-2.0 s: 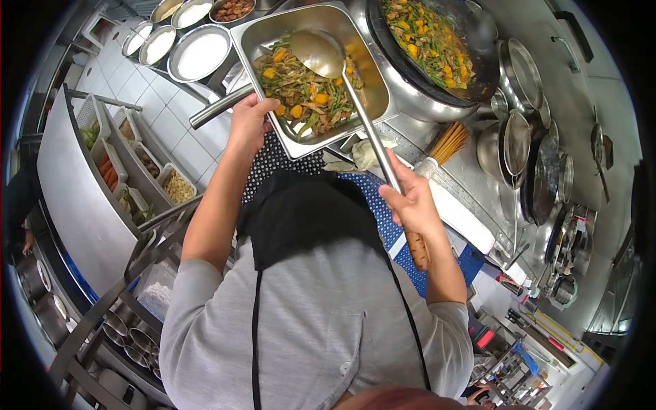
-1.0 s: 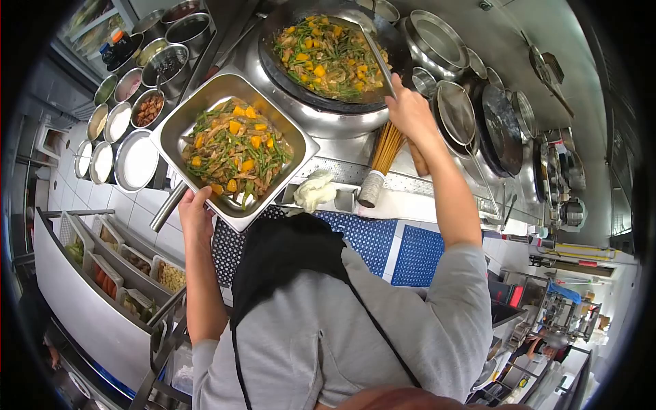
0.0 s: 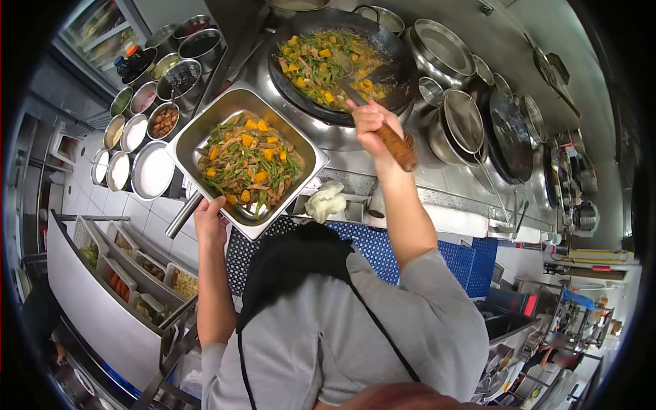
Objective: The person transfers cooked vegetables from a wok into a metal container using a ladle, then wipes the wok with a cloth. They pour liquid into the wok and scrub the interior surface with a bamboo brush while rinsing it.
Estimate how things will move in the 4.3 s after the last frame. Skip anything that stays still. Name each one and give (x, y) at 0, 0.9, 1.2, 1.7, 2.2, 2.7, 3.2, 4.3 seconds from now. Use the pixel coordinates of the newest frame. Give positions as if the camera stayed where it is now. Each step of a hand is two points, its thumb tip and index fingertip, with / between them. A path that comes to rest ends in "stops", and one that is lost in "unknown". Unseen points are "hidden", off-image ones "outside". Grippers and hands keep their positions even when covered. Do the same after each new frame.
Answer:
square stainless steel food container: (247, 158) (248, 162) (248, 162) (242, 165) (238, 170) (239, 169) (244, 162) (250, 157)
long metal ladle with wooden handle: (361, 102) (382, 116) (389, 112) (326, 160) (300, 182) (304, 202) (359, 106) (405, 87)
right hand: (370, 98)/(356, 100) (399, 120)/(381, 120) (408, 120)/(389, 118) (373, 194)/(333, 182) (332, 235)/(328, 200) (355, 255)/(344, 221) (374, 147)/(376, 115) (427, 114)/(422, 94)

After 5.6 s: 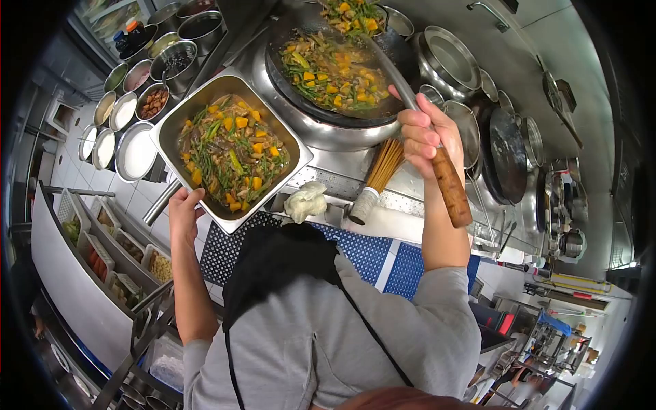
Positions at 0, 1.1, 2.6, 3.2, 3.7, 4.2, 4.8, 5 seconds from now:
long metal ladle with wooden handle: (402, 87) (292, 188) (380, 86) (353, 95) (396, 149) (411, 126) (388, 89) (393, 96)
right hand: (425, 97)/(396, 90) (311, 236)/(311, 198) (382, 115)/(380, 109) (367, 121)/(367, 101) (407, 198)/(412, 171) (415, 161)/(424, 138) (383, 107)/(385, 112) (393, 120)/(394, 122)

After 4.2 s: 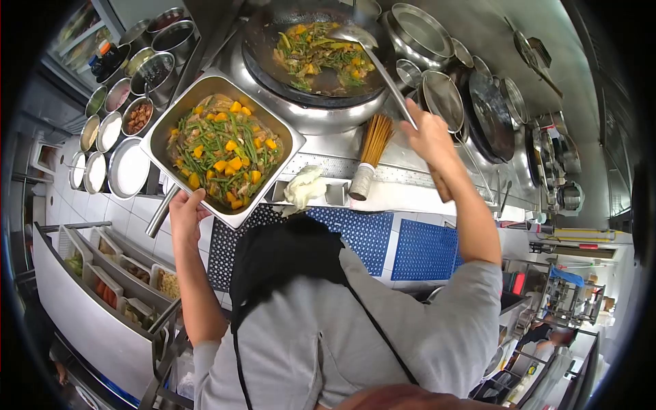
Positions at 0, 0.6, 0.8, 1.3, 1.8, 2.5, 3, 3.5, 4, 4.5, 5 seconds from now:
long metal ladle with wooden handle: (396, 94) (366, 66) (373, 70) (331, 83) (342, 78) (373, 87) (350, 110) (282, 149) (257, 170) (281, 167) (347, 106)
right hand: (406, 127)/(410, 105) (365, 84)/(367, 89) (377, 93)/(378, 94) (336, 87)/(328, 91) (357, 76)/(339, 80) (391, 92)/(367, 89) (395, 141)/(354, 135) (312, 202)/(308, 169) (302, 213)/(291, 182) (324, 222)/(312, 194) (378, 155)/(371, 128)

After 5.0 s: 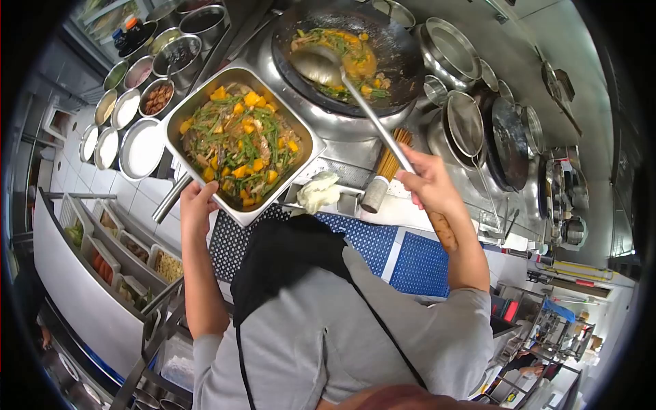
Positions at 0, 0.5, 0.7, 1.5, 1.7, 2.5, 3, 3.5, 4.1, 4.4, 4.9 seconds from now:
long metal ladle with wooden handle: (375, 121) (401, 74) (375, 79) (420, 92) (412, 92) (385, 102) (398, 104) (292, 162) (309, 179) (370, 132) (389, 79)
right hand: (400, 176)/(395, 147) (395, 87)/(394, 88) (381, 96)/(381, 90) (418, 113)/(423, 106) (405, 108)/(407, 112) (401, 109)/(378, 106) (421, 122)/(394, 112) (326, 214)/(323, 181) (354, 243)/(349, 208) (390, 199)/(391, 164) (390, 104)/(393, 89)

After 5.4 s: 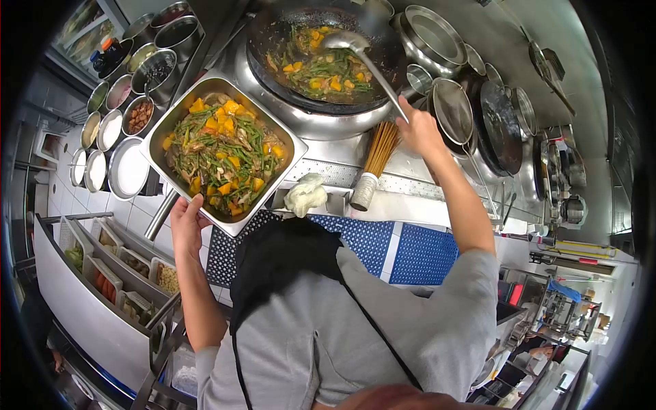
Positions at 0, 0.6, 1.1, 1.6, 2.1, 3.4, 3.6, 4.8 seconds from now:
square stainless steel food container: (224, 153) (224, 153) (223, 155) (222, 156) (221, 156) (209, 166) stops
long metal ladle with wooden handle: (388, 90) (398, 92) (351, 103) (354, 102) (384, 95) (273, 215) (277, 212) (255, 180)
right hand: (400, 121)/(403, 98) (402, 111)/(407, 94) (370, 101)/(350, 104) (376, 102)/(351, 107) (406, 103)/(376, 100) (318, 275)/(312, 244) (319, 271)/(315, 239) (298, 228)/(288, 197)

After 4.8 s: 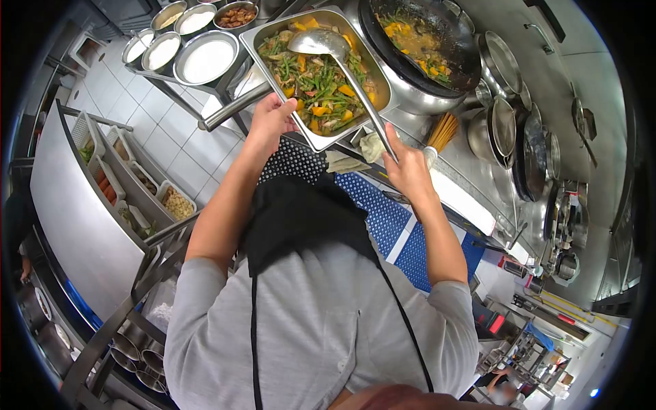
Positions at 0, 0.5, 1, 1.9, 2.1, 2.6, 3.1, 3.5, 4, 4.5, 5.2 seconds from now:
square stainless steel food container: (318, 78) (316, 74) (318, 75) (319, 78) (319, 76) (317, 76) (321, 75) (327, 75) (327, 72) (318, 74) (358, 130)
long metal ladle with wooden handle: (366, 102) (371, 154) (386, 154) (360, 144) (381, 121) (356, 107) (382, 105) (458, 84) (459, 82) (459, 82) hidden
left hand: (295, 101)/(293, 106) (293, 100)/(293, 104) (295, 99)/(293, 104) (293, 100)/(294, 102) (295, 98)/(295, 102) (294, 101)/(293, 106) (293, 100)/(291, 105) (295, 100)/(297, 97) (290, 98)/(283, 97) (280, 91)/(279, 90) (320, 69)/(326, 68)
right hand: (389, 159)/(392, 127) (396, 226)/(399, 192) (402, 223)/(407, 189) (373, 204)/(377, 170) (387, 186)/(395, 155) (372, 159)/(377, 131) (383, 167)/(391, 138) (459, 105)/(466, 88) (444, 87)/(441, 76) (369, 56)/(371, 56) (411, 171)/(412, 172)

